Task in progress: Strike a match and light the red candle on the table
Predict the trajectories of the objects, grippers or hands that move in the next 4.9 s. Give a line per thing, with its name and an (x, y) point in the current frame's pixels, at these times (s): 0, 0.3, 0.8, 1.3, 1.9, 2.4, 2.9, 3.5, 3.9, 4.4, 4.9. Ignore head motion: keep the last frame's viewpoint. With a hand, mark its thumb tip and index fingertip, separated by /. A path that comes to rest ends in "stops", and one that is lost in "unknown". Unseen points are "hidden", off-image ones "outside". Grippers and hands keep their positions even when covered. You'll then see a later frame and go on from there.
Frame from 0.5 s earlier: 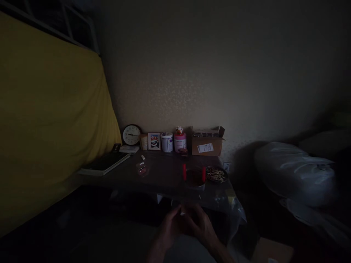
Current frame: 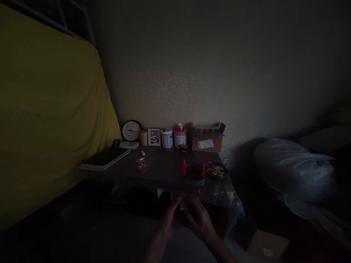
small matchbox: (182, 206) (183, 204) (184, 205) (184, 208) (185, 215) (183, 217) (183, 218) (181, 214) (178, 210) stops
left hand: (180, 197)/(190, 198) (181, 198)/(191, 198) (182, 199)/(191, 199) (181, 200)/(188, 200) (184, 204)/(189, 208) (182, 205)/(186, 209) (183, 206)/(188, 204) (180, 205)/(185, 202) (178, 201)/(182, 201) (176, 200)/(179, 202) (180, 198)/(180, 204)
right hand: (188, 210)/(183, 199) (189, 210)/(184, 198) (189, 209)/(188, 195) (193, 202)/(189, 198) (192, 207)/(187, 208) (192, 212)/(188, 215) (190, 211)/(187, 214) (200, 208)/(192, 205) (192, 205)/(190, 206) (188, 207)/(186, 209) (182, 217)/(182, 218)

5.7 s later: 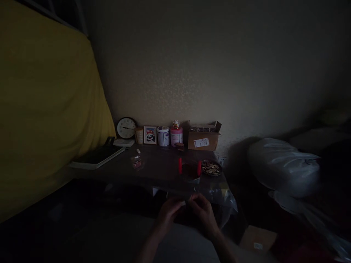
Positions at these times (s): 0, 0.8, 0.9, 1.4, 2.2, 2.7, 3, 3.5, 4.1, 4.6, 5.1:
small matchbox: (180, 205) (181, 204) (180, 203) (178, 201) (176, 201) (175, 199) stops
wooden matchstick: (188, 201) (189, 198) (189, 198) (189, 196) (193, 197) (207, 187) (210, 185) (209, 181) (202, 170) (191, 162) (185, 158)
left hand: (182, 202)/(184, 198) (180, 202)/(184, 197) (180, 202)/(183, 197) (178, 199)/(181, 193) (176, 198)/(178, 194) (174, 197)/(176, 195) stops
right hand: (190, 199)/(191, 201) (191, 199)/(189, 200) (191, 199)/(189, 201) (195, 194)/(194, 195) (194, 197)/(190, 196) (213, 188)/(211, 187) (215, 187)/(213, 189) (215, 184)/(214, 185) (207, 173)/(208, 173) (196, 165)/(197, 166) (190, 160)/(190, 162)

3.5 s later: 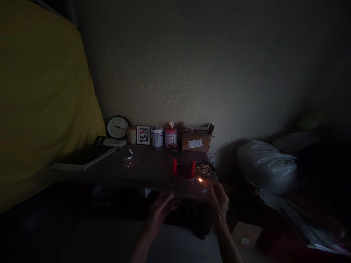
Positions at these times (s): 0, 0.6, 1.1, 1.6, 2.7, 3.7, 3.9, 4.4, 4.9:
wooden matchstick: (203, 181) (196, 170) (186, 163) (180, 159) (176, 157) (177, 156) (202, 152) (210, 182) (212, 173)
right hand: (209, 184)/(207, 184) (201, 173)/(202, 173) (191, 165)/(191, 166) (185, 160)/(185, 162) (179, 158)/(180, 160) (184, 155)/(183, 158) (205, 154)/(204, 159) (212, 181)/(214, 184) (214, 173)/(213, 174)

